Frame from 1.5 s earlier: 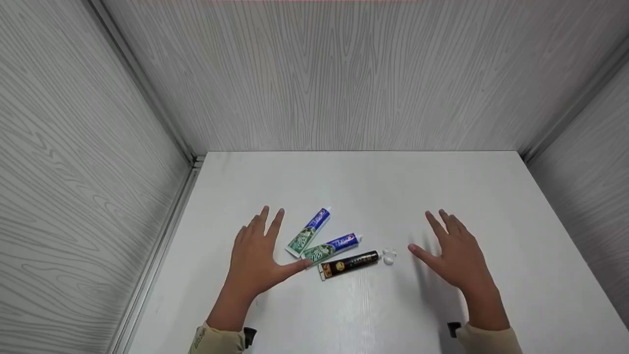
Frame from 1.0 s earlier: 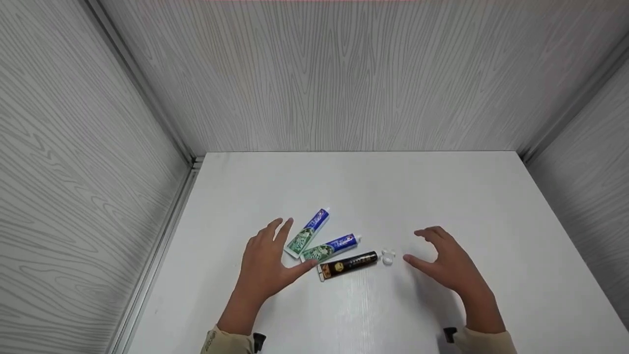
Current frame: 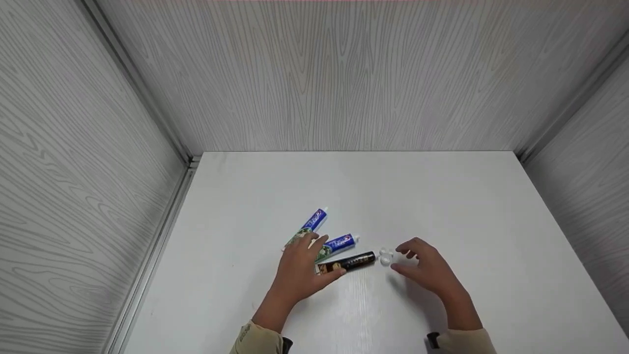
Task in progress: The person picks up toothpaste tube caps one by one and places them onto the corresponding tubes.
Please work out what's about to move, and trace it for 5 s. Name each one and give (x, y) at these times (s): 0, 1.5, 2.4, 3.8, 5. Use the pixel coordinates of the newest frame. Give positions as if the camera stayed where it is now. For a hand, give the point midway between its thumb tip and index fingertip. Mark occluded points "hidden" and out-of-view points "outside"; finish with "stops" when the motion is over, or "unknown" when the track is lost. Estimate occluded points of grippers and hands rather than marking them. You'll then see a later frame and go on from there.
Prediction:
larger white toothpaste cap: (385, 261) (386, 258) (387, 257) (391, 253) (396, 251)
left hand: (332, 248) (352, 255) (353, 257) (355, 251) (365, 257)

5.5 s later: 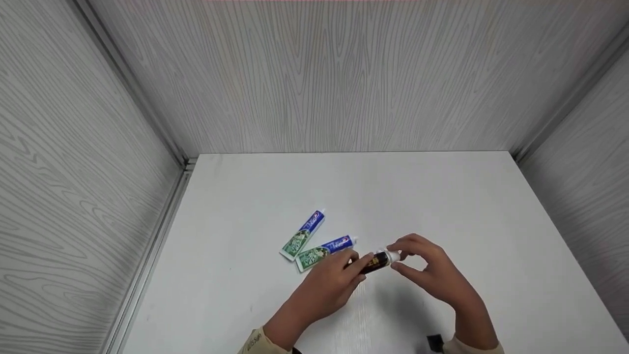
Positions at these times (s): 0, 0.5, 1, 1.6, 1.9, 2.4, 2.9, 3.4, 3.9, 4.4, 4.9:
right hand: (386, 253) (384, 255) (391, 251) (401, 244) (401, 255) (393, 257) (389, 255) (393, 254) (405, 246) (401, 255) (394, 262)

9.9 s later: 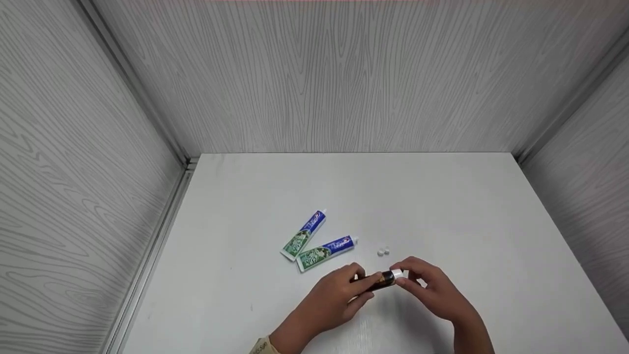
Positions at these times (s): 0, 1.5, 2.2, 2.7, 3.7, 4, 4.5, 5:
black toothpaste tube: (365, 283) (349, 284) (347, 288) stops
larger white toothpaste cap: (397, 274) (382, 283) (380, 290) (379, 294) stops
left hand: (374, 281) (357, 280) (355, 284) (354, 287) (337, 249) (333, 241) stops
right hand: (388, 270) (388, 267) (393, 257) (396, 250) (389, 245) (386, 243) (382, 244) (379, 246)

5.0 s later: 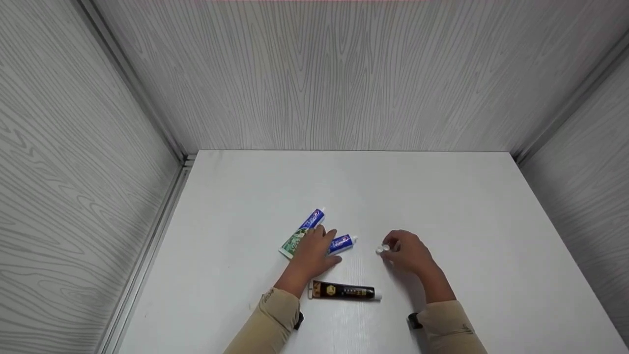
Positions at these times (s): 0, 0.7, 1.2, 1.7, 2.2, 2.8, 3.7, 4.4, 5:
blue and green toothpaste tube: (325, 250) (326, 250) (333, 252) (339, 253) (345, 259) (349, 264) (348, 266) stops
small white toothpaste cap: (386, 248) (388, 248) (391, 247) (390, 246) (391, 249) (391, 254) (385, 258) (388, 260) (391, 265)
left hand: (334, 239) (334, 241) (342, 243) (349, 245) (355, 250) (357, 257) (357, 260) (360, 263) (362, 264)
right hand: (377, 245) (382, 245) (384, 244) (382, 242) (386, 245) (386, 252) (381, 254) (383, 254) (388, 251)

